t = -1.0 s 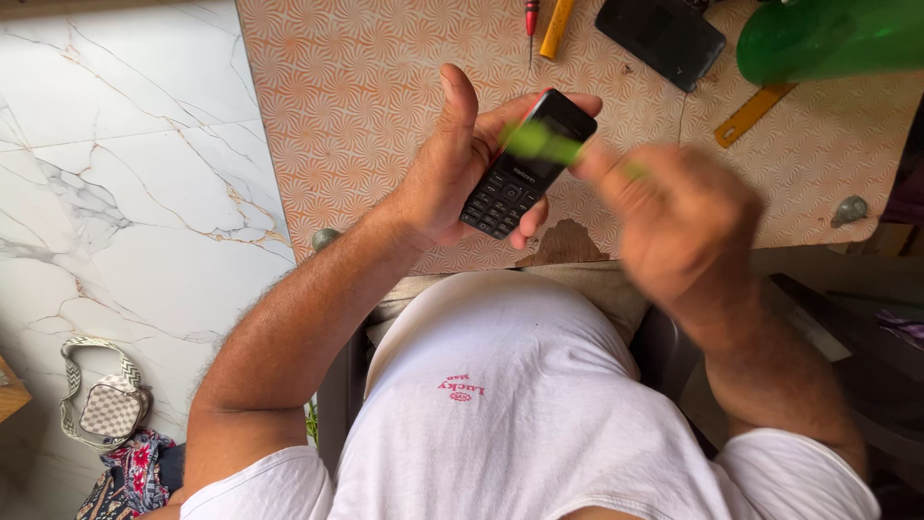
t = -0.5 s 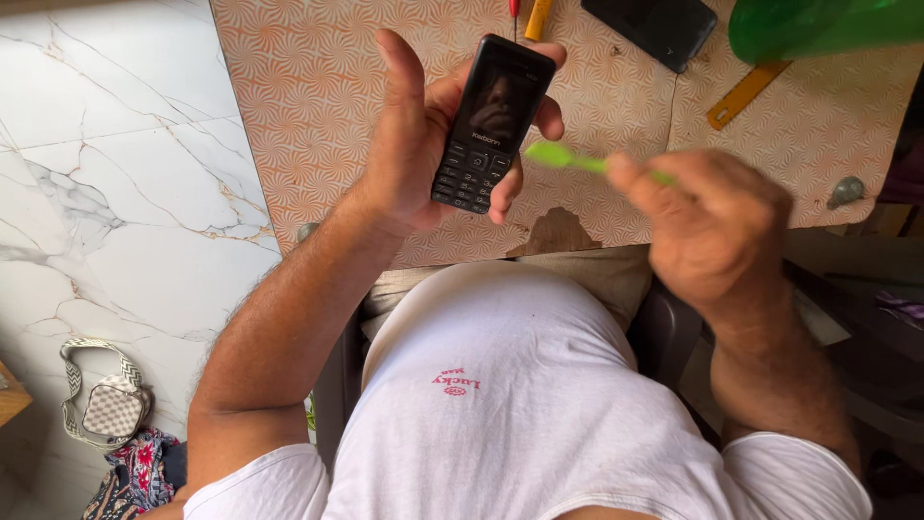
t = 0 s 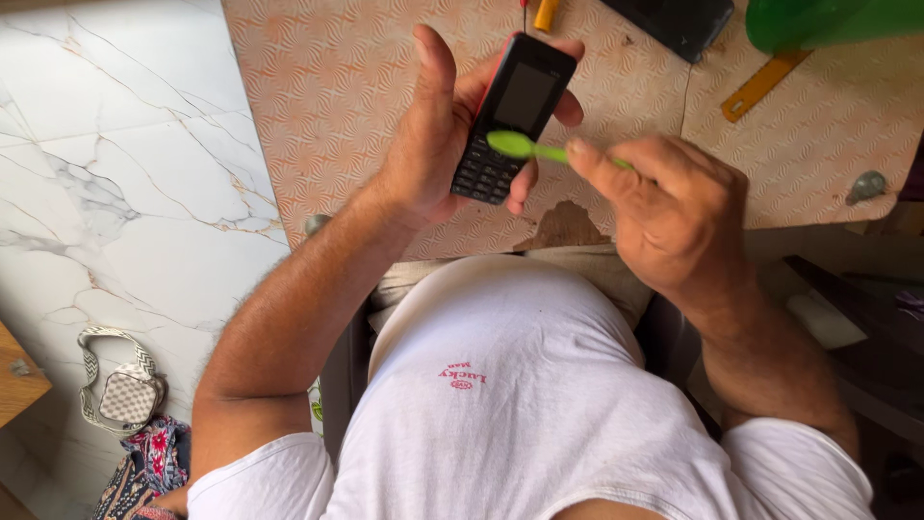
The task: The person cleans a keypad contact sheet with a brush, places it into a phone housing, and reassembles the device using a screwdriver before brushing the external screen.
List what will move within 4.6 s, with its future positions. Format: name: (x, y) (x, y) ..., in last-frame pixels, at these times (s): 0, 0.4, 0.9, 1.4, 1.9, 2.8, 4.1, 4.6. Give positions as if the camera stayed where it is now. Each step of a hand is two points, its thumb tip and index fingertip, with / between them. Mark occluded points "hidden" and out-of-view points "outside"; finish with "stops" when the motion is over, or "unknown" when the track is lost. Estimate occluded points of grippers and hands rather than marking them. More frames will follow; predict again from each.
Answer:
black and red keypad phone: (513, 120) (518, 124) (520, 121) (520, 125) (509, 137) (504, 110) (442, 37) (441, 46)
green toothbrush: (566, 155) (556, 135) (577, 172) (698, 110) (674, 94) (636, 131) (749, 134) (744, 131)
left hand: (406, 38)/(566, 53) (419, 37)/(577, 63) (412, 24)/(574, 59) (527, 107)/(552, 103) (555, 173)/(533, 113) (487, 56)/(565, 58) (448, 51)/outside (455, 59)/outside
right hand: (597, 167)/(566, 146) (601, 157)/(570, 131) (609, 180)/(581, 162) (676, 140)/(662, 130) (655, 126)/(634, 111) (628, 148)/(608, 122) (702, 171)/(717, 150) (698, 171)/(722, 141)

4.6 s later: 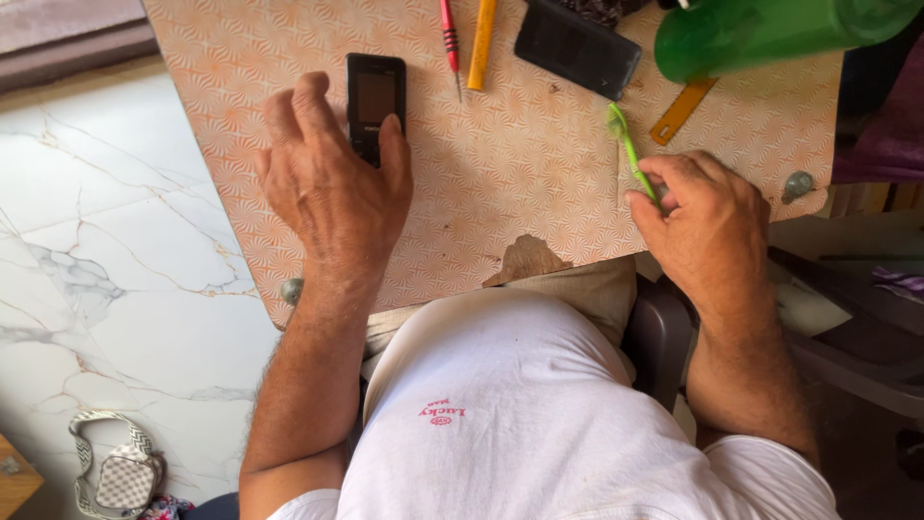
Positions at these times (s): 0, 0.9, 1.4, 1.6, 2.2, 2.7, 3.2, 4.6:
green toothbrush: (635, 163) (626, 190) stops
red precision screwdriver: (449, 29) (449, 29) (449, 29) (442, 29) (667, 77) (641, 93) (598, 75) (588, 150)
left hand: (386, 124)/(316, 74) (383, 125)/(358, 97) (388, 124)/(357, 94) (391, 127)/(363, 95) (396, 125)/(380, 96) (388, 129)/(385, 102) (387, 127)/(388, 103) (481, 161)/(467, 169)
right hand: (628, 190)/(642, 161) (581, 83)/(586, 19) (546, 78)/(550, 20) (446, 24)/(467, 28) (643, 78)/(660, 72) (639, 80)/(667, 69) (595, 69)/(620, 53) (594, 142)/(630, 116)

